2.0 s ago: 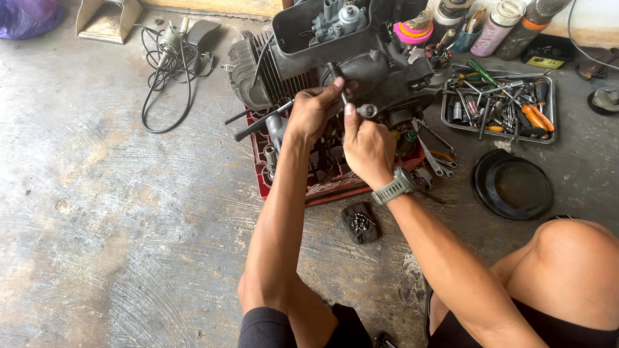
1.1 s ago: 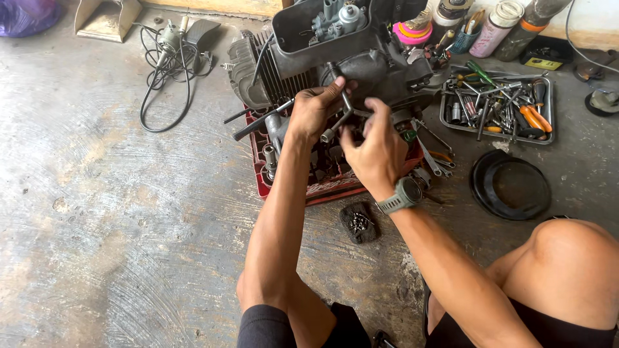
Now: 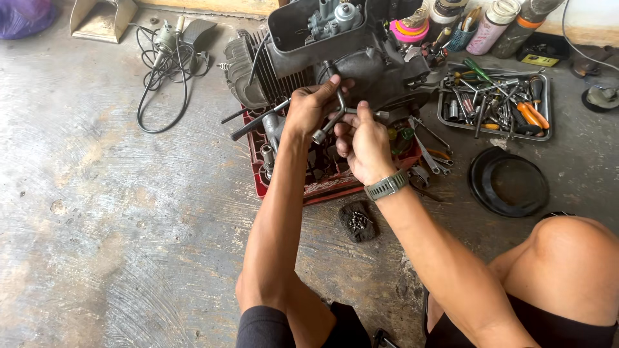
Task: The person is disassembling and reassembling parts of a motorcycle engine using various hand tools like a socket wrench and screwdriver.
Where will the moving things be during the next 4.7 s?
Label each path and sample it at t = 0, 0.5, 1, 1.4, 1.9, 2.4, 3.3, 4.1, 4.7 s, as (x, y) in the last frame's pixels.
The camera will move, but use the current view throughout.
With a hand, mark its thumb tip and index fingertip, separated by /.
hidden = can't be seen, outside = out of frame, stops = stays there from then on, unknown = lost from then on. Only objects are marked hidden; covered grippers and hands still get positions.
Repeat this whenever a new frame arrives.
Y-shaped three-way socket wrench: (343, 109) (346, 107) (347, 108) (347, 109) (345, 109) (347, 108) (347, 108) (415, 96) (408, 94)
left hand: (342, 73)/(346, 87) (343, 69)/(347, 86) (345, 71)/(349, 86) (344, 71)/(349, 86) (344, 73)/(347, 87) (347, 68)/(349, 88) (347, 74)/(349, 88) (414, 71)/(411, 81) (398, 77)/(400, 80)
right hand: (363, 102)/(331, 117) (322, 123)/(354, 98) (351, 103)/(342, 130) (359, 103)/(342, 129) (367, 99)/(332, 126) (333, 131)/(353, 97) (369, 96)/(334, 119) (414, 99)/(413, 104) (412, 90)/(400, 98)

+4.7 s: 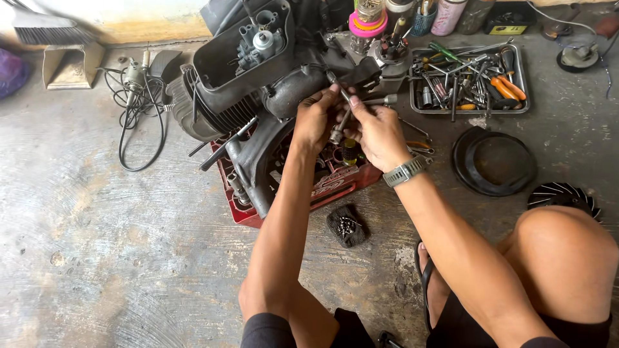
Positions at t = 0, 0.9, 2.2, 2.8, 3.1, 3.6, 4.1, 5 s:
right hand: (351, 99)/(344, 109) (356, 112)/(363, 107) (359, 97)/(343, 116) (354, 104)/(353, 125) (360, 103)/(344, 119) (347, 109)/(354, 111) (360, 110)/(363, 108) (358, 115)/(371, 98)

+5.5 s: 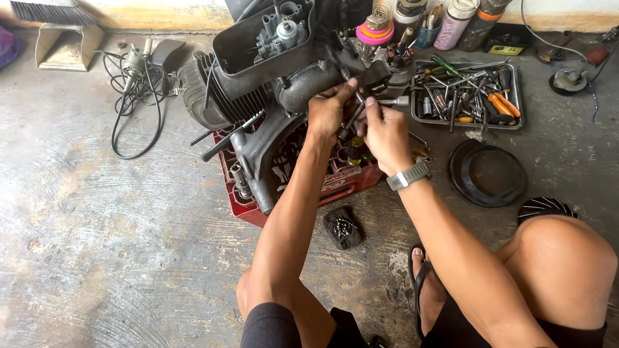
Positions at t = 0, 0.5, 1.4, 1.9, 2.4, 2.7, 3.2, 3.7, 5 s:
right hand: (370, 101)/(357, 120) (365, 110)/(371, 110) (364, 108)/(368, 115) (363, 122)/(386, 98) (375, 100)/(358, 118) (358, 127)/(387, 98) (374, 100)/(358, 119) (357, 125)/(380, 95) (365, 109)/(361, 125)

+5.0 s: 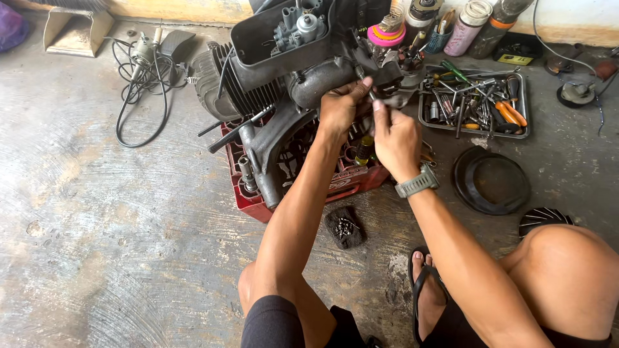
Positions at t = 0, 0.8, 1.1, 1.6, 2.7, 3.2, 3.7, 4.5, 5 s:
right hand: (377, 106)/(372, 122) (360, 112)/(387, 99) (380, 100)/(371, 128) (373, 125)/(394, 96) (395, 94)/(367, 114) (362, 123)/(390, 91) (382, 100)/(376, 127) (377, 126)/(374, 94) (361, 124)/(387, 86)

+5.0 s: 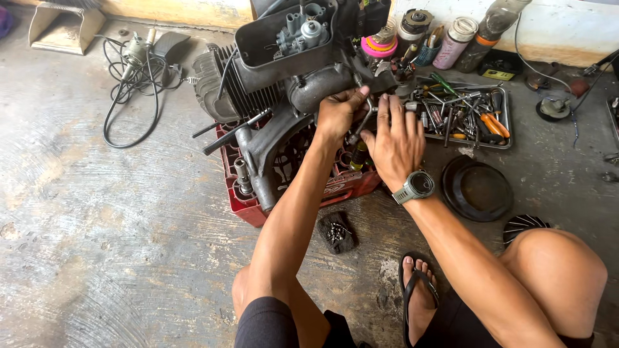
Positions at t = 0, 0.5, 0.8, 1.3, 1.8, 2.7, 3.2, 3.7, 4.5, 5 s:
Y-shaped three-way socket wrench: (372, 108) (374, 109) (372, 109) (373, 108) (374, 107) (375, 106) (375, 104) (375, 104) (336, 161) (323, 144)
left hand: (368, 87)/(366, 92) (368, 87)/(367, 93) (370, 88)/(368, 93) (371, 88)/(370, 92) (371, 86)/(370, 91) (369, 84)/(368, 88) (369, 86)/(368, 90) (365, 86)/(364, 92) (335, 140)/(333, 144) (317, 124)/(311, 123)
right hand: (358, 130)/(383, 94) (353, 123)/(378, 98) (354, 120)/(376, 104) (372, 106)/(371, 111) (374, 105)/(372, 124) (377, 102)/(364, 112) (373, 98)/(360, 108) (371, 97)/(359, 106) (329, 166)/(331, 157) (316, 149)/(318, 139)

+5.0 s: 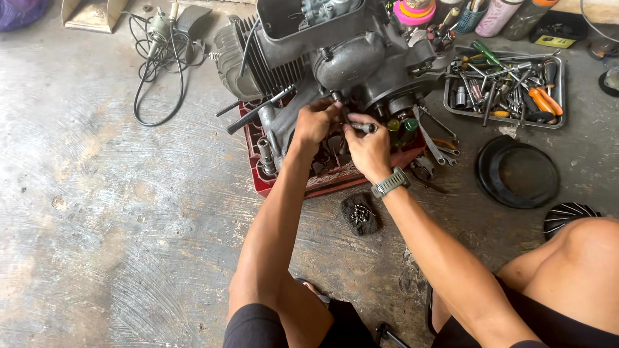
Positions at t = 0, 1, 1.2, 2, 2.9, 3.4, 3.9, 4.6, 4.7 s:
right hand: (342, 129)/(344, 118) (340, 136)/(352, 138) (339, 137)/(357, 119) (349, 122)/(336, 143) (347, 123)/(342, 147) (343, 134)/(352, 132) (348, 122)/(345, 141) (339, 140)/(362, 119) (343, 129)/(355, 123)

